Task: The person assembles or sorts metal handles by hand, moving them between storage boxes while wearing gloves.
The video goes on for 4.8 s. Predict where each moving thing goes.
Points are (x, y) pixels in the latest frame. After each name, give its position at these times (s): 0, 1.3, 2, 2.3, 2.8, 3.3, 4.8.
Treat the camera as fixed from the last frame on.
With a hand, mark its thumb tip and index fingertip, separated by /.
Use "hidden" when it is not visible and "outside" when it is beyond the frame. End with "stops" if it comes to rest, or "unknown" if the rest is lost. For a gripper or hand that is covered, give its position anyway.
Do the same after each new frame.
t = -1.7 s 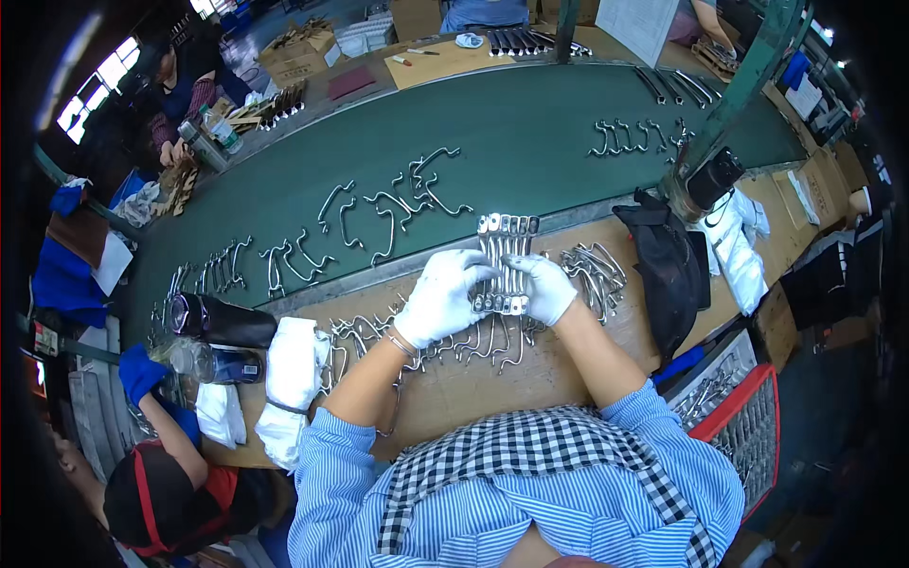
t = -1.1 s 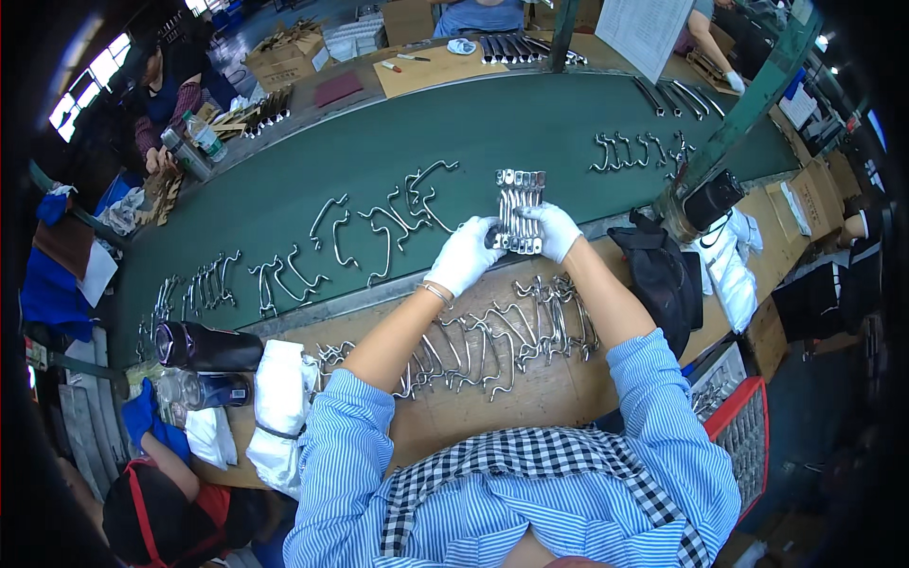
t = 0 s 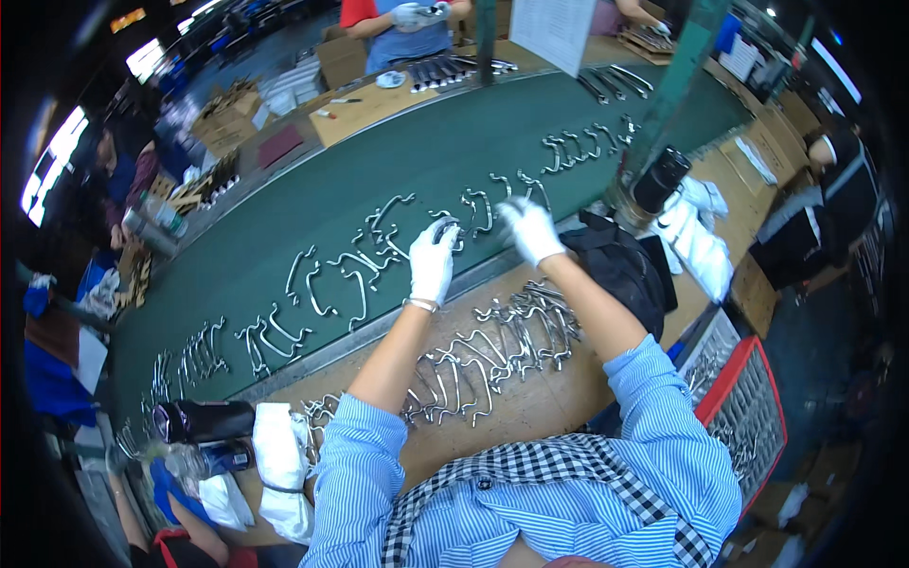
second bunch of chrome handles: (372, 253) (372, 253) (383, 232) (391, 241) (402, 284) (420, 340) (375, 411)
left hand: (457, 229)/(456, 222) (366, 298)/(357, 290) (405, 251)/(390, 251) (399, 261)/(394, 261) (410, 285)/(402, 282) (420, 288)/(426, 279) (362, 297)/(425, 285)
right hand: (503, 210)/(511, 200) (471, 246)/(466, 231) (415, 217)/(418, 212) (438, 231)/(434, 227) (452, 270)/(448, 268) (455, 306)/(451, 295) (456, 365)/(441, 345)

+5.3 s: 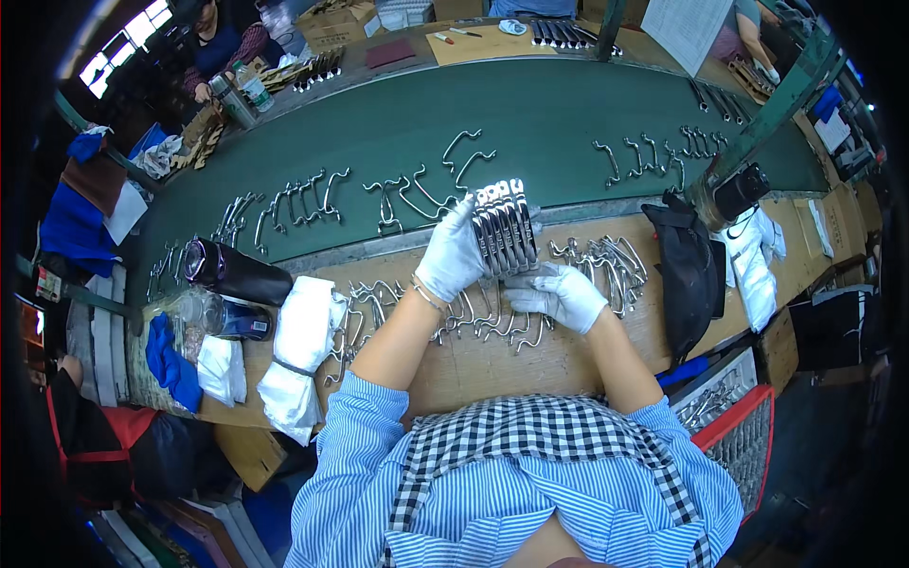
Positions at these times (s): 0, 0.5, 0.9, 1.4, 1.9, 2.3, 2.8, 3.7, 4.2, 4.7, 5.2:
second bunch of chrome handles: (503, 230) (511, 226) (512, 257) (515, 265) (527, 262) (536, 248) (564, 167) (616, 141) stops
single chrome handle: hidden hidden hidden hidden (499, 256) (474, 251) (439, 252) (545, 264) hidden hidden hidden
third bunch of chrome handles: (426, 186) (426, 186) (426, 186) (426, 186) (426, 186) (426, 186) (426, 186) (426, 186) (426, 186) (426, 186) (459, 168)
left hand: (460, 184)/(522, 197) (525, 245)/(532, 225) (513, 306)/(527, 284) (494, 311)/(517, 287) (493, 302)/(508, 283) (492, 299)/(491, 281) (466, 296)/(462, 278) (534, 228)/(547, 236) (451, 188)/(423, 179) (435, 189)/(430, 187) (415, 203)/(407, 196)
right hand: (536, 278)/(520, 267) (560, 231)/(485, 259) (530, 245)/(511, 248) (530, 256)/(510, 251) (531, 258)/(514, 250) (532, 246)/(515, 245) (563, 168)/(557, 161) (558, 284)/(560, 276) (742, 472)/(741, 478) (541, 178)/(544, 166) (514, 150)/(515, 145)

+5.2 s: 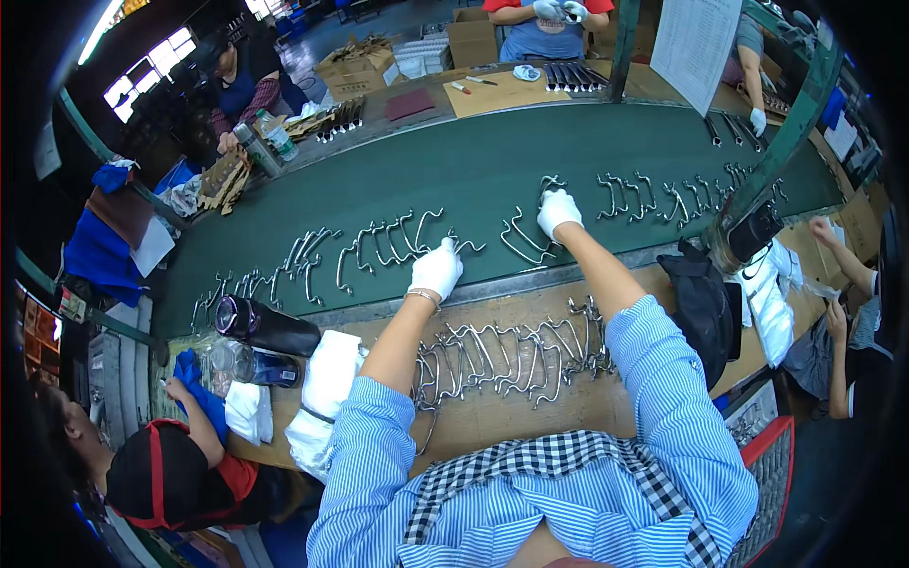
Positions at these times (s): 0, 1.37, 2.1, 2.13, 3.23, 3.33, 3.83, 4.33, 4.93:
third bunch of chrome handles: (508, 234) (488, 295) (481, 342) (482, 343) (486, 336) (499, 344) (523, 346) (526, 342) (553, 276)
left hand: (456, 257)/(449, 249) (504, 270)/(512, 267) (469, 274)/(524, 274) (470, 275)/(525, 274) (531, 322)/(537, 295) (532, 335)/(539, 307) (513, 376)/(525, 362) (503, 372)/(515, 353) (530, 311)/(528, 282)
right hand: (551, 205)/(551, 199) (545, 280)/(540, 268) (538, 348)/(546, 329) (538, 349)/(546, 330) (564, 303)/(496, 328) (561, 293)/(498, 315) (536, 320)/(521, 319) (538, 327)/(525, 320) (555, 269)/(541, 265)

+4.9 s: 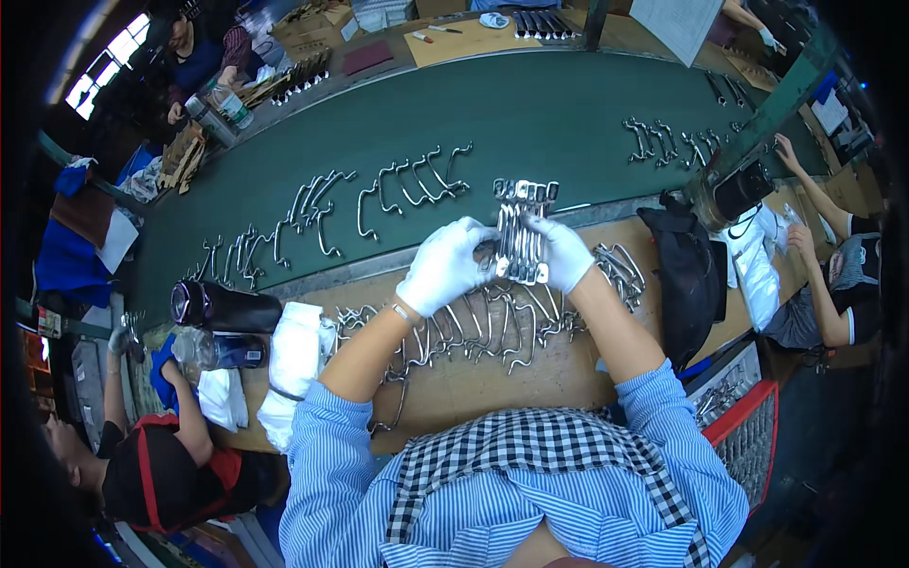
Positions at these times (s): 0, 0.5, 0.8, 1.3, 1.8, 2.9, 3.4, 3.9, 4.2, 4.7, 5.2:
third bunch of chrome handles: (523, 231) (569, 135) (594, 141) stops
fourth bunch of chrome handles: (415, 182) (415, 182) (415, 182) (431, 184) (431, 196) (454, 220) (471, 249) (474, 273) (480, 278) (458, 253) (487, 295)
left hand: (501, 267)/(497, 236) (430, 200)/(417, 184) (377, 219)/(358, 218) (415, 186)/(400, 183) (411, 202)/(403, 195) (418, 217)/(426, 213) (440, 220)/(474, 211) (426, 227)/(486, 227) (442, 226)/(499, 232) (478, 254)/(493, 231) (499, 339)/(509, 318)
right hand: (526, 220)/(511, 217) (592, 133)/(589, 129) (541, 130)/(550, 116) (476, 193)/(479, 194) (462, 201)/(458, 198) (472, 233)/(467, 232) (499, 270)/(494, 252) (508, 304)/(504, 288) (508, 313)/(505, 295) (515, 288)/(479, 306) (510, 268)/(487, 274)

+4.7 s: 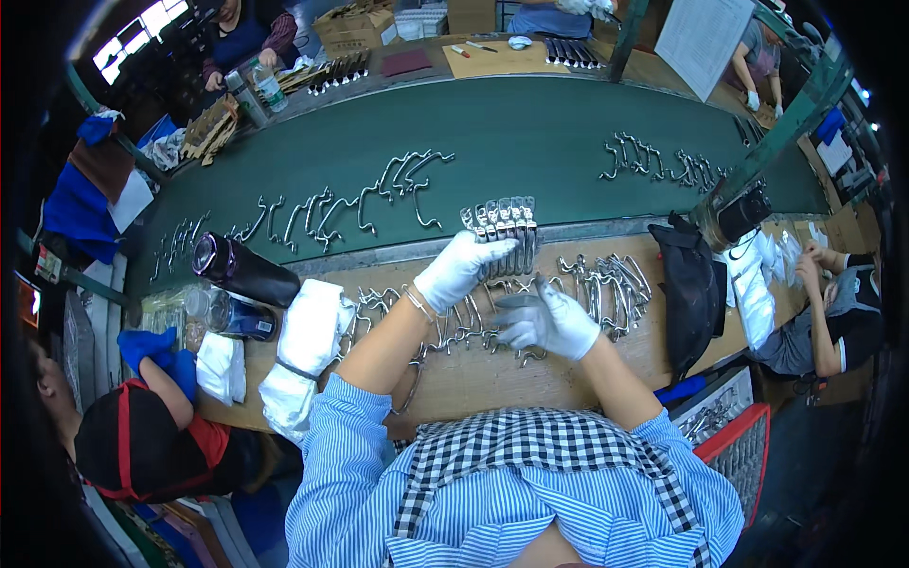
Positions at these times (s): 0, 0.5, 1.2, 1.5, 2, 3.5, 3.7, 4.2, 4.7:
fourth bunch of chrome handles: (503, 236) (523, 279) (523, 288) (527, 275) (554, 187) (597, 158) stops
fifth bunch of chrome handles: (403, 180) (403, 180) (403, 180) (403, 180) (403, 180) (437, 154) (437, 155) (446, 201) (420, 256)
left hand: (515, 244)/(527, 227) (523, 327)/(534, 308) (502, 322)/(515, 314) (500, 311)/(514, 297) (518, 234)/(516, 202) (418, 206)/(404, 196) (420, 203)/(407, 196) (427, 209)/(425, 202) (443, 224)/(465, 217)
right hand: (542, 281)/(502, 301) (537, 264)/(515, 268) (530, 286)/(517, 278) (531, 278)/(519, 269) (556, 186)/(553, 181) (459, 181)/(461, 186) (453, 182)/(454, 186) (480, 219)/(473, 213) (494, 275)/(487, 249)

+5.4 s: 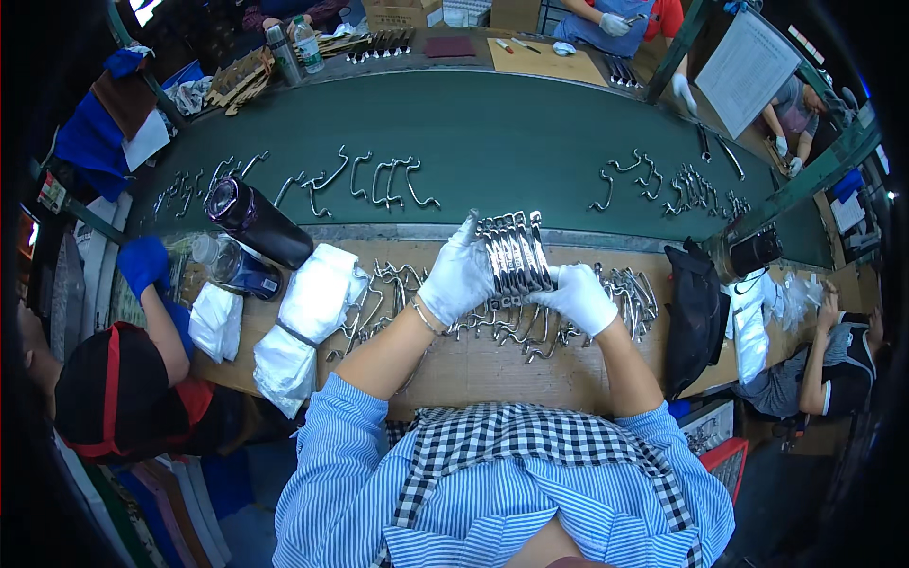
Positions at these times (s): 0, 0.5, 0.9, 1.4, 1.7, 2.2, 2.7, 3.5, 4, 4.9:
fifth bunch of chrome handles: (514, 256) (521, 265) (516, 255) (541, 277) (554, 285) (557, 275) (572, 263) (508, 269) (516, 270) (600, 170)
left hand: (473, 209)/(522, 220) (484, 217)/(536, 239) (509, 246)/(533, 242) (513, 231)/(548, 244) (517, 237)/(552, 254) (524, 226)/(560, 255) (564, 273)/(570, 270) (499, 319)/(512, 294) (487, 314)/(503, 291) (411, 183)/(403, 170)
right hand: (530, 296)/(532, 280) (529, 313)/(543, 300) (560, 289)/(558, 286) (545, 314)/(547, 237) (556, 316)/(565, 231) (715, 465)/(746, 465) (690, 344)/(692, 330) (507, 264)/(494, 263) (514, 269)/(502, 264) (608, 167)/(604, 166)

